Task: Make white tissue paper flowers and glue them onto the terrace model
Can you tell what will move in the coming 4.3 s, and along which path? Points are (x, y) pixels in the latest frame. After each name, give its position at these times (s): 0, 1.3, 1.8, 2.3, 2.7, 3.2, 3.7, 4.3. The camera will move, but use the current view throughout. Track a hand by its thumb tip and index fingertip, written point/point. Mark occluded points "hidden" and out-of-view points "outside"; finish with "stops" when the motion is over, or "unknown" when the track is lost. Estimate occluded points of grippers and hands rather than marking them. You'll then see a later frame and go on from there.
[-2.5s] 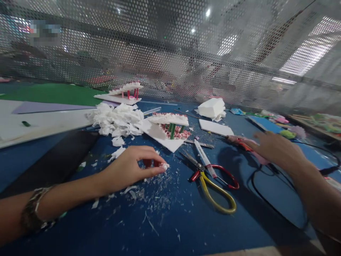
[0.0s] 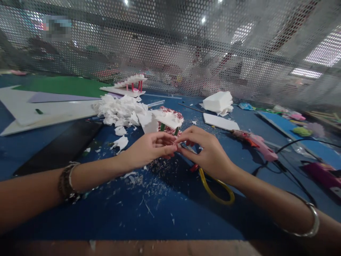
left hand: (176, 147)/(177, 144) (168, 143)/(170, 143) (172, 143)/(172, 143) (170, 143)/(170, 144) (173, 143)/(172, 142) (168, 142)/(171, 137) (169, 142)/(172, 141) (161, 144)/(171, 144)
right hand: (178, 147)/(175, 146) (185, 141)/(178, 138) (185, 143)/(178, 140) (185, 143)/(178, 142) stops

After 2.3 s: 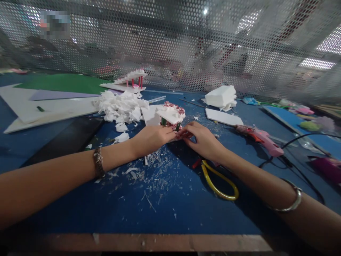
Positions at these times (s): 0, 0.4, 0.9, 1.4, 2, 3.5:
terrace model with green pillars: (166, 120) (166, 119) (165, 120) (165, 120) (166, 119) (186, 103)
left hand: (172, 139)/(172, 140) (174, 139)/(174, 138) (170, 138)/(173, 133) (171, 138)/(173, 137) (162, 140)/(173, 140) (139, 136)/(145, 135)
right hand: (186, 139)/(180, 137) (185, 139)/(180, 138) (186, 139)/(180, 137) (186, 139)/(181, 138) (185, 139)/(182, 139) (197, 102)/(197, 100)

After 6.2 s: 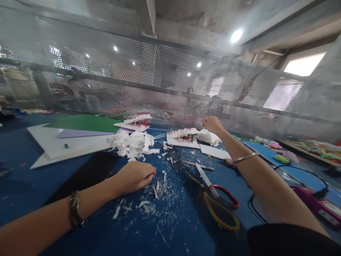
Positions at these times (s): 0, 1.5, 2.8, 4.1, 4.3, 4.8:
white tissue paper strip: hidden (168, 145) (178, 129) (175, 149) (174, 147) (178, 151)
left hand: (151, 174)/(151, 179) (169, 126)/(167, 127) (135, 130)/(136, 132) (150, 130)/(146, 133) (170, 138)/(165, 154) (169, 145)/(172, 148)
right hand: (197, 124)/(198, 121) (174, 155)/(172, 142) (192, 129)/(193, 129) (180, 141)/(179, 142) (182, 140)/(177, 140) (181, 141)/(175, 142)

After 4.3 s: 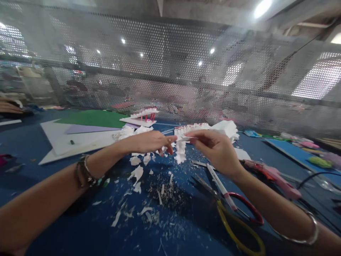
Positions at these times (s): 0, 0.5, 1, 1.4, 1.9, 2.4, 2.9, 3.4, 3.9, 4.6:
white tissue paper strip: (181, 148) (186, 153) (194, 132) (197, 141) (197, 141) (197, 142) (187, 147) (173, 155) (179, 164) (175, 162)
left hand: (177, 138)/(170, 155) (176, 146)/(180, 149) (137, 129)/(136, 132) (134, 128)/(140, 126) (121, 148)/(124, 143) (112, 163)/(113, 143) (184, 189)/(187, 165) (179, 150)/(181, 163) (180, 152)/(178, 167) (184, 162)/(181, 168)
right hand: (191, 141)/(186, 140) (190, 142)/(183, 143) (205, 128)/(202, 130) (205, 129)/(202, 131) (204, 132)/(200, 134) (204, 133)/(202, 137) (195, 145)/(188, 146) (183, 165)/(175, 163) (185, 163)/(181, 166) (185, 157)/(182, 158)

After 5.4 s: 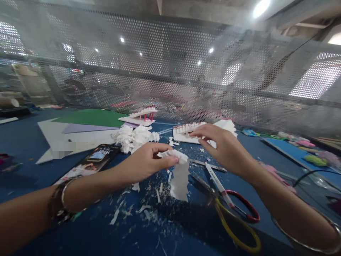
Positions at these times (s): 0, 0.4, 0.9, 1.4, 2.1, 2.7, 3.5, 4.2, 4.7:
white tissue paper strip: (179, 173) (182, 158) (177, 158) (174, 150) (175, 155) (175, 140) (165, 177) stops
left hand: (180, 162)/(178, 169) (180, 154)/(178, 154) (181, 155)/(177, 156) (179, 150)/(178, 159) (175, 150)/(178, 149) (170, 147)/(177, 142) (169, 208)/(166, 211) stops
right hand: (198, 136)/(190, 138) (190, 145)/(184, 147) (184, 151)/(179, 147) (183, 158)/(176, 159) (183, 156)/(178, 156) (185, 144)/(181, 147) (174, 212)/(173, 209) (177, 206)/(173, 206) (174, 201)/(174, 202)

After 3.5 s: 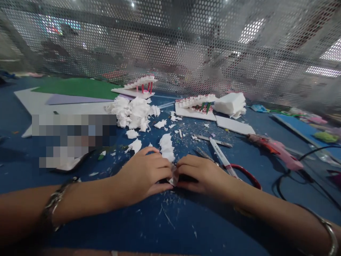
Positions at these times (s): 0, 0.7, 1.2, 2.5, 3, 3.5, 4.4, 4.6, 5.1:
white tissue paper strip: (168, 151) (169, 152) (168, 151) (166, 148) (165, 149) (164, 148) (163, 145) (162, 145) (177, 169)
left hand: (172, 181)/(168, 183) (169, 180)/(168, 185) (170, 181)/(170, 185) (166, 173)/(163, 177) (171, 182)/(169, 175) (170, 175)/(166, 177) (170, 176)/(167, 172) (172, 173)/(167, 173) (181, 167)/(183, 164)
right hand: (177, 184)/(176, 182) (180, 179)/(176, 179) (176, 175)/(177, 175) (172, 176)/(175, 177) (177, 176)/(172, 176) (174, 174)/(172, 176) (174, 172)/(175, 174) (176, 171)/(176, 173) (184, 166)/(184, 168)

